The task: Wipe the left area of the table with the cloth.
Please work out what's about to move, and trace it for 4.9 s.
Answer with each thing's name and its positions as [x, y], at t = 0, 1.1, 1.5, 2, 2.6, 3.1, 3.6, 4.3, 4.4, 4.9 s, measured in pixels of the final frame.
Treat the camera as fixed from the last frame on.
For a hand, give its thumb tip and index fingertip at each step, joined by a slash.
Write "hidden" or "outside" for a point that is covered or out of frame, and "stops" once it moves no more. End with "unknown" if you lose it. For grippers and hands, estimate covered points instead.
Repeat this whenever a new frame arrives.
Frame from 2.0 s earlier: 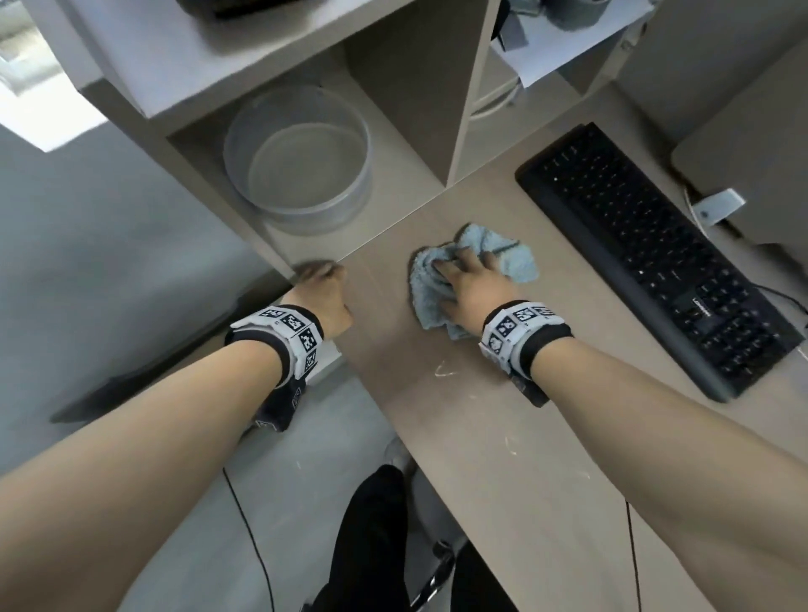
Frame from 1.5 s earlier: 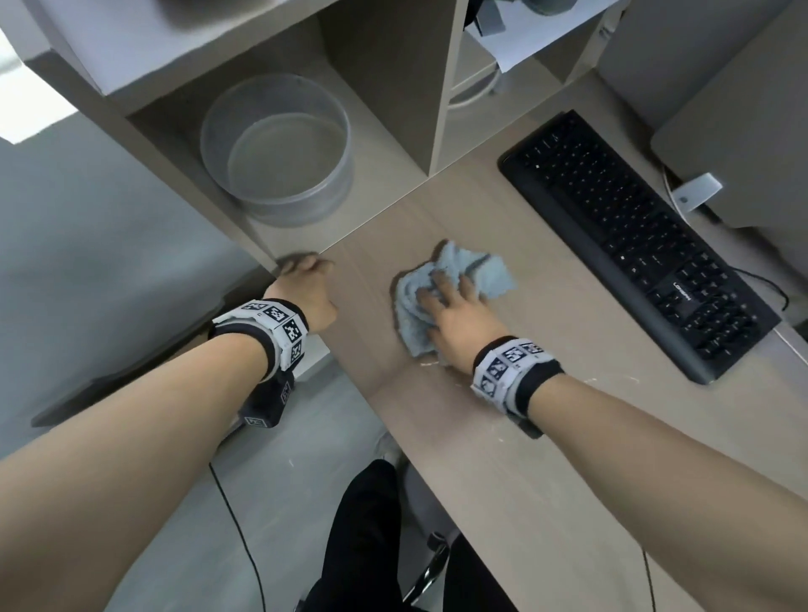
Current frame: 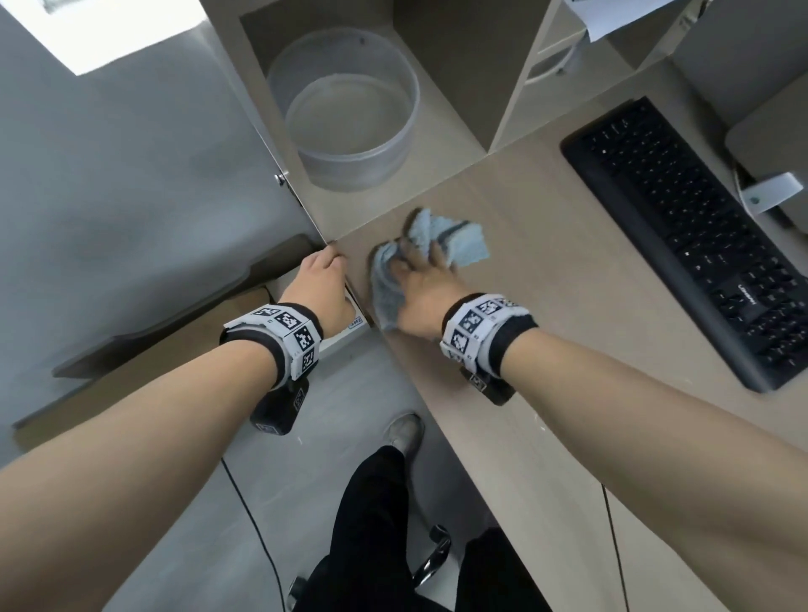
light blue cloth: [417, 259] [544, 291] [512, 320] [497, 330] [436, 244] [397, 259] [549, 354] [649, 361] [613, 361] [665, 363]
left hand: [336, 300]/[345, 263] [378, 344]/[378, 302] [378, 338]/[378, 302] [369, 327]/[375, 300] [332, 300]/[343, 260] [338, 308]/[342, 267] [417, 383]/[415, 341] [427, 391]/[426, 346] stops
right hand: [397, 316]/[392, 258] [543, 301]/[562, 263] [535, 320]/[527, 297] [524, 330]/[512, 285] [460, 261]/[449, 229] [422, 265]/[419, 240] [561, 358]/[563, 325] [669, 364]/[670, 336] [640, 378]/[632, 351] [691, 369]/[692, 340]

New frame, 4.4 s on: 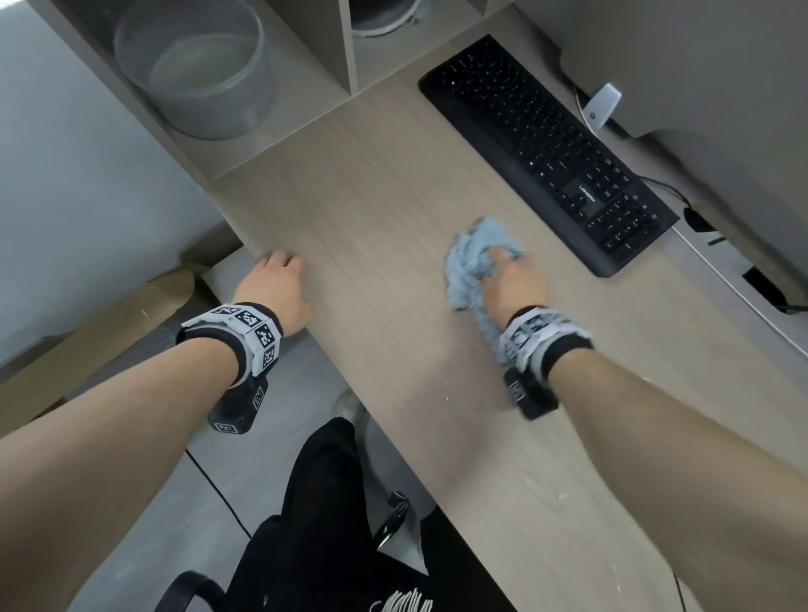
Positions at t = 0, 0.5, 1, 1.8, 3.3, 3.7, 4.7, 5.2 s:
light blue cloth: [477, 266] [520, 261] [463, 295] [461, 364] [461, 334] [636, 366] [651, 347] [636, 413]
left hand: [296, 305]/[300, 268] [298, 310]/[300, 269] [298, 315]/[302, 274] [298, 344]/[307, 312] [351, 308]/[377, 280] [465, 306]/[495, 275] [508, 289]/[548, 275] [526, 308]/[570, 293]
right hand: [498, 276]/[493, 256] [537, 259]/[540, 236] [476, 288]/[480, 260] [471, 372]/[479, 344] [481, 353]/[484, 314] [641, 396]/[665, 380] [658, 375]/[678, 345] [656, 440]/[679, 420]

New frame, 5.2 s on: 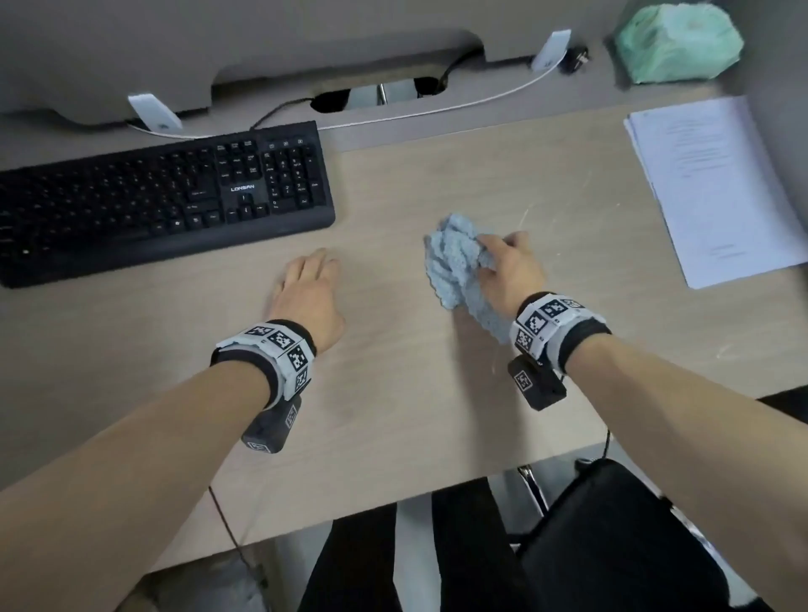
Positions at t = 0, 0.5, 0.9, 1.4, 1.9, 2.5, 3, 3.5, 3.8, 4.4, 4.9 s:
light blue cloth: [461, 268] [477, 247] [512, 206] [484, 189] [528, 161] [544, 216] [552, 240] [580, 220] [557, 232] [472, 377] [454, 388]
left hand: [323, 314]/[333, 262] [387, 278]/[400, 229] [405, 261]/[414, 213] [403, 257]/[412, 211] [400, 255]/[415, 208] [409, 254]/[418, 208] [439, 259]/[454, 216] [438, 268]/[452, 218] [440, 269]/[452, 219] [408, 325]/[426, 281] [391, 360]/[408, 304]
right hand: [486, 269]/[482, 238] [491, 266]/[487, 233] [531, 227]/[524, 195] [508, 208]/[493, 186] [548, 170]/[545, 140] [563, 227]/[551, 205] [574, 255]/[560, 228] [600, 236]/[591, 207] [575, 257]/[559, 235] [510, 388]/[480, 390] [489, 418]/[458, 394]

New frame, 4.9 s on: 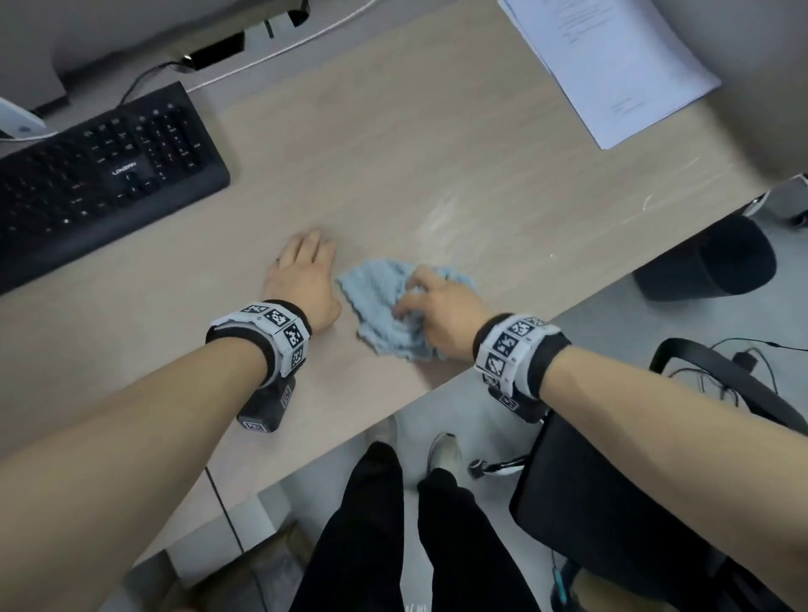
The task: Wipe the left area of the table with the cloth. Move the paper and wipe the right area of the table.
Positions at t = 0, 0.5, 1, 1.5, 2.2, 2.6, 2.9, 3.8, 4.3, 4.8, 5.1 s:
light blue cloth: [394, 307] [348, 315] [370, 332] [408, 340] [487, 266] [627, 248] [566, 210] [722, 152] [670, 158] [723, 152] [719, 160]
left hand: [325, 298]/[328, 240] [280, 349]/[281, 301] [281, 377]/[272, 319] [321, 357]/[315, 302] [388, 287]/[394, 242] [410, 267]/[423, 223] [446, 232]/[463, 187] [535, 203]/[545, 168] [532, 198]/[546, 167] [535, 178]/[540, 168] [554, 118]/[552, 124]
right hand: [434, 325]/[400, 312] [382, 323]/[358, 298] [403, 329]/[394, 301] [418, 351]/[398, 315] [482, 286]/[474, 269] [628, 272]/[623, 247] [555, 248]/[544, 222] [697, 179]/[685, 160] [649, 191]/[636, 157] [681, 158]/[704, 153] [736, 95]/[729, 104]

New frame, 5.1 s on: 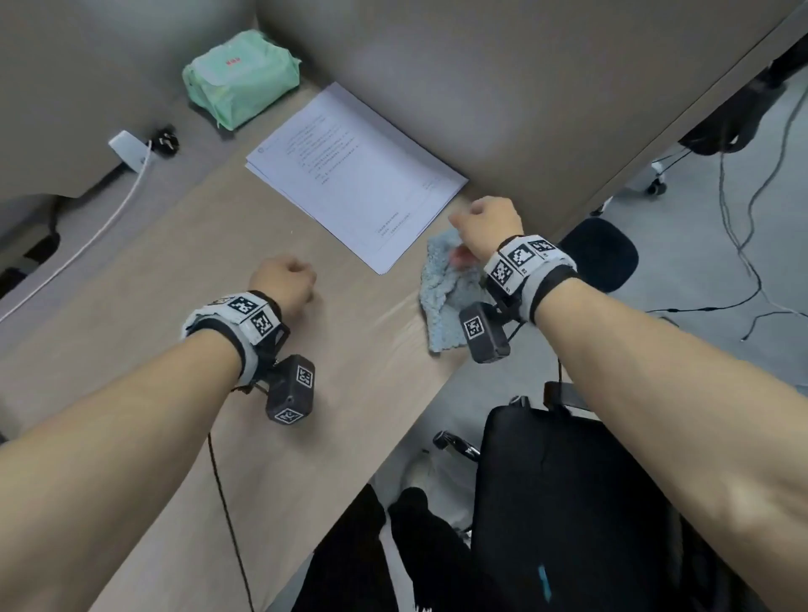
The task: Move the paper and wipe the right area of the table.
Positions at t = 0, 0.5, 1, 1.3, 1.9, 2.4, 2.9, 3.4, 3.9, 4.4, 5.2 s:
light blue cloth: [452, 290] [452, 290] [452, 290] [452, 290] [452, 290] [442, 295] [336, 239] [316, 163] [313, 138] [283, 137] [388, 176]
stack of white printed paper: [356, 175] [351, 175] [325, 177] [269, 236] [144, 352] [139, 346] [151, 333] stops
left hand: [314, 277]/[318, 278] [321, 223]/[324, 233] [302, 233]/[304, 247] [228, 283]/[232, 284] [124, 413]/[120, 416] [226, 326]/[207, 309] [244, 279]/[231, 254] [207, 254]/[199, 232] [193, 252]/[202, 238] [183, 250]/[200, 239] [206, 249]/[202, 230]
right hand: [457, 214]/[460, 218] [445, 186]/[444, 190] [420, 203]/[418, 198] [363, 255]/[358, 248] [260, 336]/[270, 343] [427, 285]/[435, 254] [354, 287]/[332, 261] [345, 226]/[319, 188] [327, 192]/[323, 152] [300, 180]/[294, 139] [382, 198]/[404, 161]

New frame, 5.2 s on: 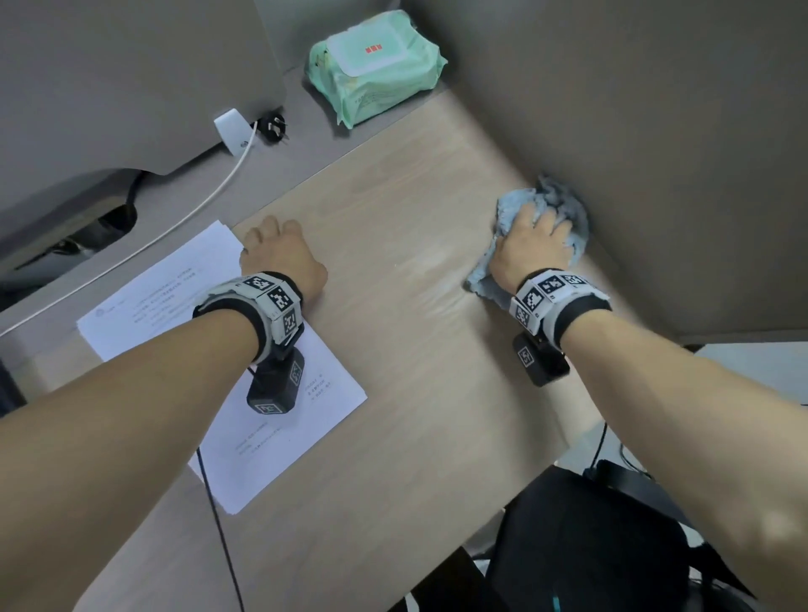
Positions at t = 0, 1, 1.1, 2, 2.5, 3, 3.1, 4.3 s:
light blue cloth: [530, 233] [653, 372] [649, 363] [466, 88] [470, 71] [432, 44] [400, 42] [436, 92]
green pack of wet wipes: [375, 67] [375, 67] [375, 67] [375, 67] [384, 58] [315, 162] [293, 179] [306, 157]
left hand: [300, 267]/[295, 239] [384, 311]/[380, 278] [383, 312]/[381, 276] [373, 144]/[317, 73] [377, 105]/[341, 43] [307, 195]/[266, 149] [285, 214]/[243, 173] [293, 196]/[248, 148]
right hand: [501, 244]/[536, 207] [585, 359]/[609, 319] [579, 347]/[601, 307] [425, 161]/[437, 111] [440, 158]/[435, 119] [420, 118]/[417, 82] [388, 130]/[375, 83] [440, 175]/[419, 135]

